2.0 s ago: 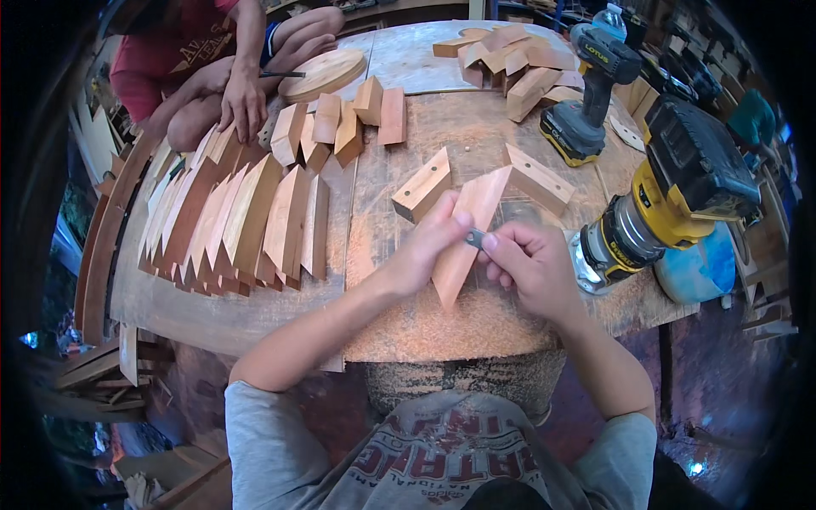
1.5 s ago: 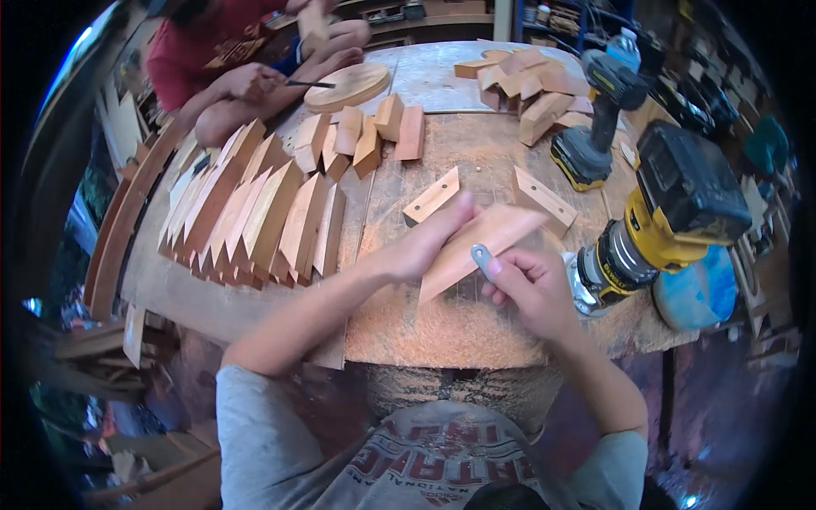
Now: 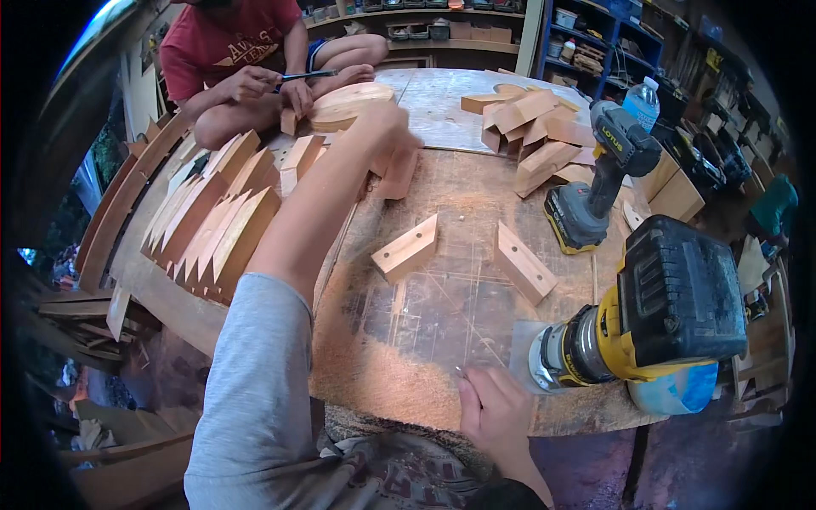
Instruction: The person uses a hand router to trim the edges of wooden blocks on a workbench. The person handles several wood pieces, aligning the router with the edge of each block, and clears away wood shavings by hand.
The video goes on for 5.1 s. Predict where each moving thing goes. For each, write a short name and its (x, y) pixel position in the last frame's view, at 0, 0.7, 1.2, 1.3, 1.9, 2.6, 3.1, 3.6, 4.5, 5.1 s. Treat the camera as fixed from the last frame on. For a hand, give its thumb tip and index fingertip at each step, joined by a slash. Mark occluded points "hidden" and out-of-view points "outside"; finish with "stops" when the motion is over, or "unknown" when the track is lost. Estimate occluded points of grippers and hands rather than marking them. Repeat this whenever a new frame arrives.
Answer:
yellow and black DeWalt hand router: (644, 319) (644, 319) (644, 319) (644, 319) (639, 319) (592, 222) (493, 184) (479, 184) (493, 174) (464, 206)
small metal plate with two holes: (460, 371) (446, 370) stops
mitered reddish wooden block: (400, 171) (475, 159) (458, 305) (456, 306) (469, 262) (467, 261) (435, 258) hidden hidden (385, 257)
left hand: (415, 134)/(398, 126) (461, 133)/(437, 121) (432, 302)/(406, 279) (436, 306)/(416, 274) (451, 274)/(445, 242) (452, 273)/(450, 235) (410, 259)/(427, 237) (411, 249)/(431, 211) (499, 241)/(439, 110) (421, 311)/(409, 229)
right hand: (462, 384)/(464, 372) (464, 385)/(465, 370) (619, 412)/(649, 391) (639, 396)/(680, 365) (589, 346)/(641, 288) (570, 259)/(603, 192) (474, 217)/(503, 174) (459, 221)/(489, 172) (475, 203)/(496, 176) (469, 207)/(487, 164)

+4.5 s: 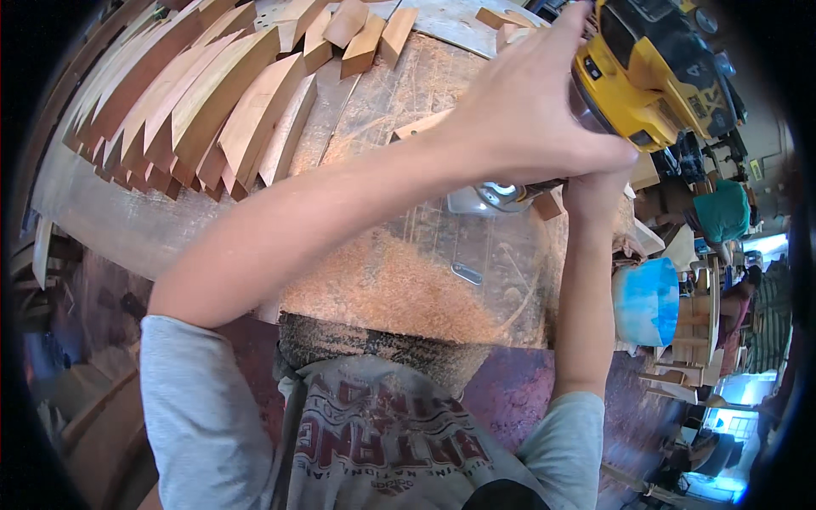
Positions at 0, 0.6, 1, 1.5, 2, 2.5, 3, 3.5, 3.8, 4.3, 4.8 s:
yellow and black DeWalt hand router: (618, 92) (575, 104) (573, 100) (572, 100) (572, 99) (570, 96) stops
left hand: (610, 149)/(582, 14) (442, 204)/(438, 111) stops
right hand: (545, 104)/(571, 89) (551, 105)/(577, 75) (548, 101)/(573, 83) (546, 102)/(572, 84) (547, 100)/(571, 80) (544, 97)/(565, 79) (545, 94)/(568, 74) (546, 92)/(569, 71) (544, 92)/(567, 73) (544, 90)/(569, 69) (546, 88)/(568, 63)

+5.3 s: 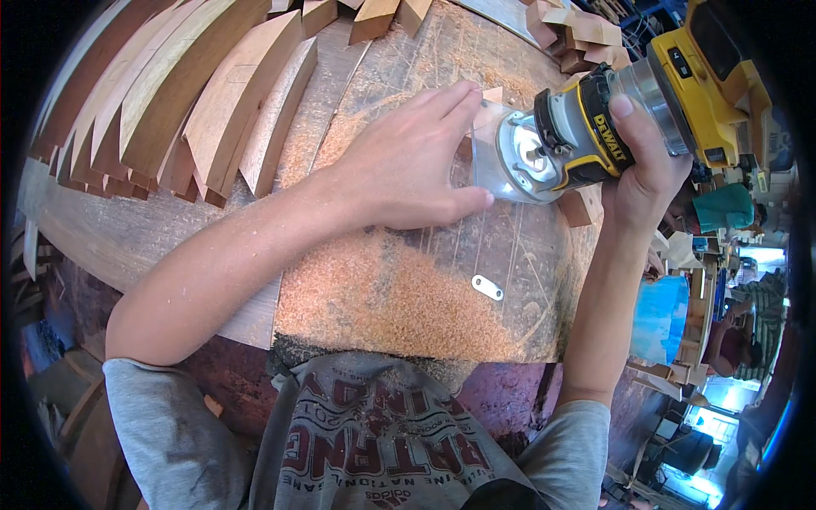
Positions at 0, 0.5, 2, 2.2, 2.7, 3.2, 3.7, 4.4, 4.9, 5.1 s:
yellow and black DeWalt hand router: (645, 108) (646, 107) (648, 106) (652, 109) (653, 111) (653, 114) (651, 116) (762, 253) (696, 326) (698, 317)
left hand: (478, 188)/(472, 83) (478, 186)/(471, 84) (480, 188)/(471, 87) (482, 188)/(473, 87) (482, 189)/(475, 87) (481, 193)/(475, 90) (480, 195)/(472, 90) (718, 283)/(750, 165) (648, 311)/(700, 234) (588, 256)/(620, 186)
right hand: (617, 96)/(641, 76) (618, 97)/(641, 71) (616, 95)/(640, 75) (619, 97)/(646, 75) (620, 100)/(650, 78) (621, 104)/(647, 83) (616, 107)/(644, 85) (658, 199)/(692, 163) (639, 292)/(667, 275) (642, 286)/(667, 267)

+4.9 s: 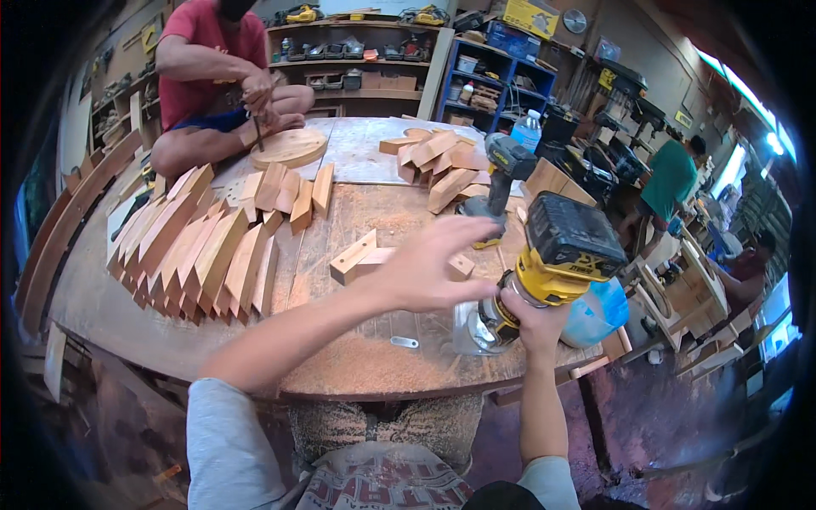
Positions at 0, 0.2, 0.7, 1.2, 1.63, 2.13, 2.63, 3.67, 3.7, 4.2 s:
small metal plate with two holes: (404, 342) (404, 342) (404, 342) (404, 342) (397, 344) (405, 339) (410, 319) (416, 298) (416, 298) (412, 286)
mitered reddish wooden block: (377, 260) (377, 260) (377, 260) (377, 260) (408, 263) (412, 260) (410, 274) (412, 289) (412, 289) (405, 277)
left hand: (485, 287)/(490, 222) (425, 282)/(430, 240) (397, 350)/(407, 328) (370, 307)/(376, 303) (370, 268)/(373, 244) (388, 253)/(389, 236) (393, 283)/(389, 263) (405, 304)/(398, 290) (406, 303)/(398, 290) (398, 301)/(396, 281)
right hand: (505, 288)/(530, 265) (508, 283)/(530, 260) (512, 302)/(539, 272) (492, 343)/(506, 327) (413, 344)/(409, 336) (423, 338)/(422, 330) (421, 326)/(422, 322) (422, 300)/(439, 294) (422, 299)/(438, 294) (437, 291)/(437, 285)

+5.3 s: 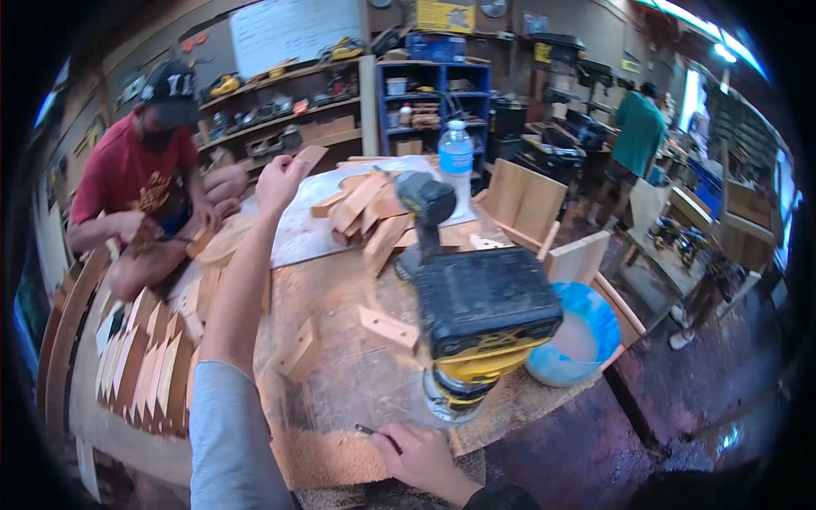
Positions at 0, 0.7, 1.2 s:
small metal plate with two holes: (365, 430) (372, 429) (383, 425)
mitered reddish wooden block: (303, 162) (332, 200) (332, 200)
left hand: (304, 159)/(294, 161) (263, 252)/(249, 249) (248, 264)/(228, 272)

